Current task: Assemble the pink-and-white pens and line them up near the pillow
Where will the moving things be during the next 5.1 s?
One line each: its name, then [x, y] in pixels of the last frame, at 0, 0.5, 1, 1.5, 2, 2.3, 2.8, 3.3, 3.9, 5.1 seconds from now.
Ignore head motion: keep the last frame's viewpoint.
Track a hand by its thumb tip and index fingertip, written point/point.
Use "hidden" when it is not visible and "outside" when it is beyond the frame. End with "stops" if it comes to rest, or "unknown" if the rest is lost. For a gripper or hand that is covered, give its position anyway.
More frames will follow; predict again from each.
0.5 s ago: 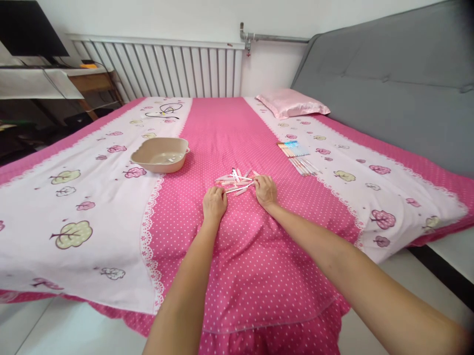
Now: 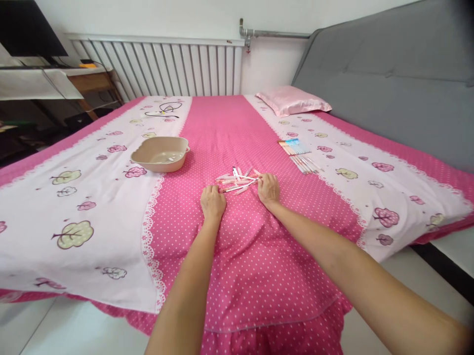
pink-and-white pen: [257, 174] [257, 174] [257, 173] [256, 171] [265, 171] stops
left hand: [219, 192]/[220, 189] [240, 199]/[242, 190] [243, 200]/[240, 201] [233, 194]/[236, 191] [228, 193]/[231, 187] stops
right hand: [260, 179]/[257, 178] [255, 182]/[251, 177] [254, 182]/[250, 180] [261, 179]/[259, 178] [263, 181]/[262, 176] [263, 181]/[264, 174] [264, 181]/[267, 173] [264, 181]/[266, 174] stops

